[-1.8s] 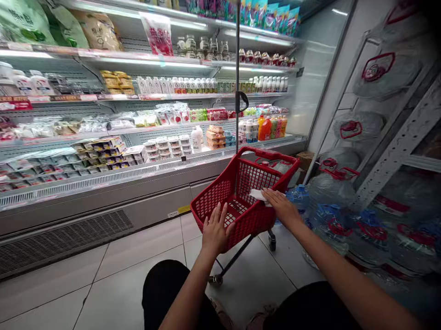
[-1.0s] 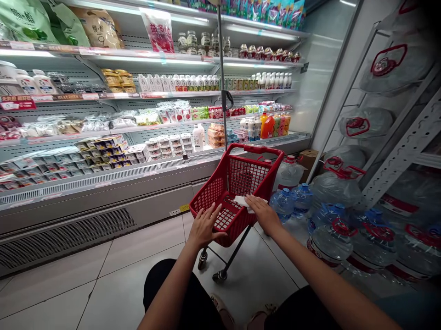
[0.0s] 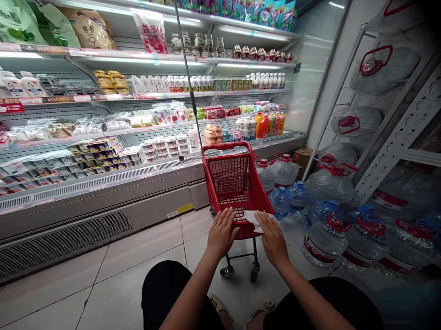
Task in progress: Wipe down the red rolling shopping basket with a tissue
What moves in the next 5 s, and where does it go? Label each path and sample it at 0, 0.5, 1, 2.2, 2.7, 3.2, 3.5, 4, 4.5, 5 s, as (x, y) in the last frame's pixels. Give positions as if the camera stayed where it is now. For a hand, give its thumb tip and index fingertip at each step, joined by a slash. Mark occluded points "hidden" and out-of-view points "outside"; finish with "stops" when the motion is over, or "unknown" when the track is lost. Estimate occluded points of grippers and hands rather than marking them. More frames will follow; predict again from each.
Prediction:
red rolling shopping basket: (234, 191) (235, 192) (236, 192) (239, 191) (246, 193) (245, 194) (238, 198) (223, 198) (217, 199) (219, 201)
white tissue: (254, 218) (262, 221) (261, 221) (268, 223) (275, 224) (292, 217) (278, 212) (257, 201) (223, 203) (265, 205)
left hand: (239, 228)/(238, 211) (245, 234)/(244, 215) (257, 240)/(254, 219) (237, 209)/(240, 195) (254, 213)/(254, 197) (261, 217)/(262, 199) (263, 223)/(265, 204) (214, 200)/(213, 191) (208, 208)/(212, 190) (214, 215)/(218, 199)
right hand: (268, 234)/(257, 213) (274, 233)/(262, 214) (264, 229)/(259, 214) (275, 231)/(265, 215) (280, 239)/(277, 218) (298, 226)/(293, 209) (285, 221)/(281, 203) (266, 211)/(259, 197) (214, 212)/(206, 200) (274, 212)/(266, 199)

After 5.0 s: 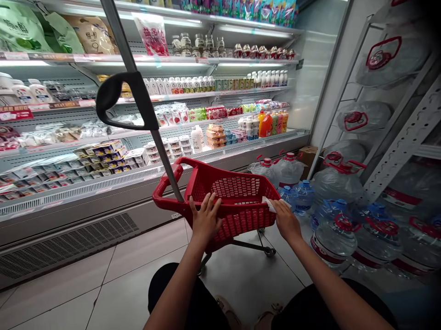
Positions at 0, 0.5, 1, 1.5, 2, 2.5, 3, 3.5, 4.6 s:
red rolling shopping basket: (223, 202) (226, 200) (230, 199) (237, 195) (244, 196) (246, 193) (242, 192) (243, 192) (245, 194)
white tissue: (270, 204) (234, 207) (269, 212) (268, 217) (254, 210) (267, 227) (279, 219) (265, 226) (249, 219)
left hand: (219, 216)/(222, 200) (218, 214)/(221, 192) (222, 215)/(224, 196) (220, 208)/(221, 188) (242, 220)/(244, 197) (258, 214)/(256, 200) (243, 218)/(238, 202) (235, 220)/(237, 204) (245, 232)/(234, 210)
right hand: (280, 212)/(271, 199) (234, 217)/(223, 204) (271, 218)/(264, 206) (281, 229)/(265, 213) (260, 218)/(247, 203) (277, 239)/(263, 220) (295, 236)/(280, 217) (275, 233)/(259, 220) (255, 230)/(240, 218)

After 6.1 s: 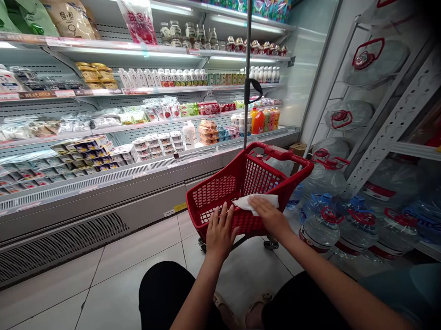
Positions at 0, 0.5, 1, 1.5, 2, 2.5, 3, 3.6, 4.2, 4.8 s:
red rolling shopping basket: (245, 193) (244, 193) (246, 195) (244, 193) (246, 192) (240, 190) (229, 190) (229, 188) (233, 190) (242, 190)
white tissue: (254, 203) (286, 181) (276, 184) (244, 202) (267, 186) (267, 179) (262, 193) (253, 216) (259, 223) (279, 225)
left hand: (236, 226)/(233, 206) (239, 229)/(235, 209) (240, 233)/(237, 212) (243, 230)/(238, 209) (219, 224)/(215, 207) (236, 235)/(232, 213) (243, 245)/(236, 215) (232, 228)/(230, 206) (244, 236)/(243, 207) (244, 210)/(246, 193)
right hand: (264, 211)/(248, 198) (295, 191)/(284, 175) (282, 199)/(274, 182) (250, 217)/(243, 200) (280, 203)/(268, 185) (274, 187)/(264, 178) (236, 249)/(222, 234) (263, 230)/(251, 213) (266, 235)/(253, 218) (282, 235)/(270, 217)

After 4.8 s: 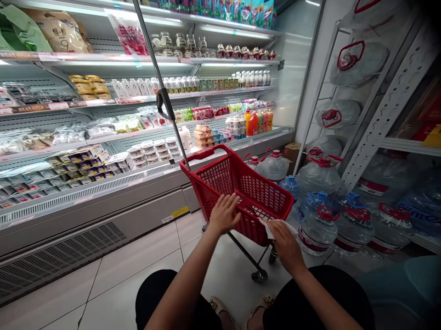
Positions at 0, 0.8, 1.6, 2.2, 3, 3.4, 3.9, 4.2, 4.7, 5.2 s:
red rolling shopping basket: (236, 193) (242, 198) (243, 197) (246, 197) (239, 197) (236, 195) (235, 199) (231, 204) (232, 193) (229, 197)
white tissue: (274, 227) (259, 205) (232, 200) (270, 207) (290, 220) (249, 211) (249, 239) (272, 229) (251, 234) (274, 199)
left hand: (239, 214)/(240, 197) (241, 215)/(246, 196) (225, 205)/(227, 185) (231, 207)/(231, 190) (236, 212)/(235, 196) (229, 202)/(229, 190) (233, 215)/(226, 200) (220, 216)/(222, 201) (243, 225)/(237, 208) (230, 224)/(227, 205)
right hand: (277, 237)/(265, 220) (257, 216)/(250, 198) (215, 208)/(209, 192) (264, 212)/(256, 195) (284, 222)/(274, 206) (250, 218)/(238, 204) (255, 252)/(239, 234) (282, 236)/(269, 230) (252, 243)/(237, 230) (294, 215)/(277, 199)

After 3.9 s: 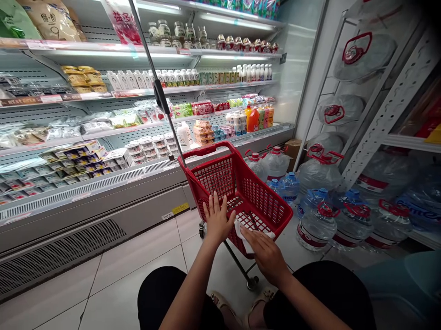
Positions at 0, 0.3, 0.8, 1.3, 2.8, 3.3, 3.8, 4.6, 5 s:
red rolling shopping basket: (236, 196) (232, 201) (233, 189) (230, 194) (218, 194) (220, 198) (224, 198) (231, 201) (228, 198)
white tissue: (251, 236) (273, 225) (253, 231) (276, 196) (231, 196) (231, 210) (263, 173) (256, 193) (266, 192)
left hand: (234, 212)/(227, 197) (221, 213)/(223, 198) (244, 222)/(238, 205) (231, 221)/(228, 202) (218, 227)/(208, 208) (231, 230)/(219, 206) (207, 221)/(210, 209) (239, 217)/(239, 198) (223, 205)/(222, 190)
right hand: (257, 249)/(241, 231) (284, 233)/(271, 227) (253, 240)/(239, 227) (296, 212)/(280, 196) (244, 201)/(231, 196) (242, 214)/(228, 208) (280, 182)/(265, 172) (270, 197)/(255, 193) (286, 200)/(269, 194)

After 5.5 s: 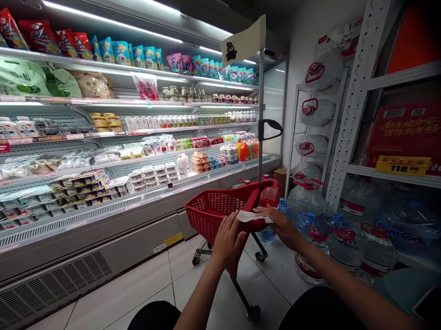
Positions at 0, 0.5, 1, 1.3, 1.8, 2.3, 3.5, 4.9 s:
red rolling shopping basket: (232, 217) (241, 212) (243, 214) (240, 215) (236, 214) (236, 215) (231, 214) (224, 212)
white tissue: (249, 216) (257, 207) (252, 199) (231, 206) (233, 201) (228, 205) (260, 198) (254, 198)
left hand: (246, 232)/(243, 213) (250, 225)/(241, 204) (253, 221)/(240, 210) (228, 220)/(224, 216) (231, 222)/(223, 213) (228, 222)/(222, 215) (229, 218)/(219, 211) (224, 204)/(227, 199)
right hand: (267, 222)/(254, 216) (268, 216)/(256, 207) (262, 208)/(252, 198) (229, 222)/(224, 207) (238, 216)/(229, 207) (227, 214)/(221, 203) (266, 200)/(259, 196) (257, 202)/(251, 199)

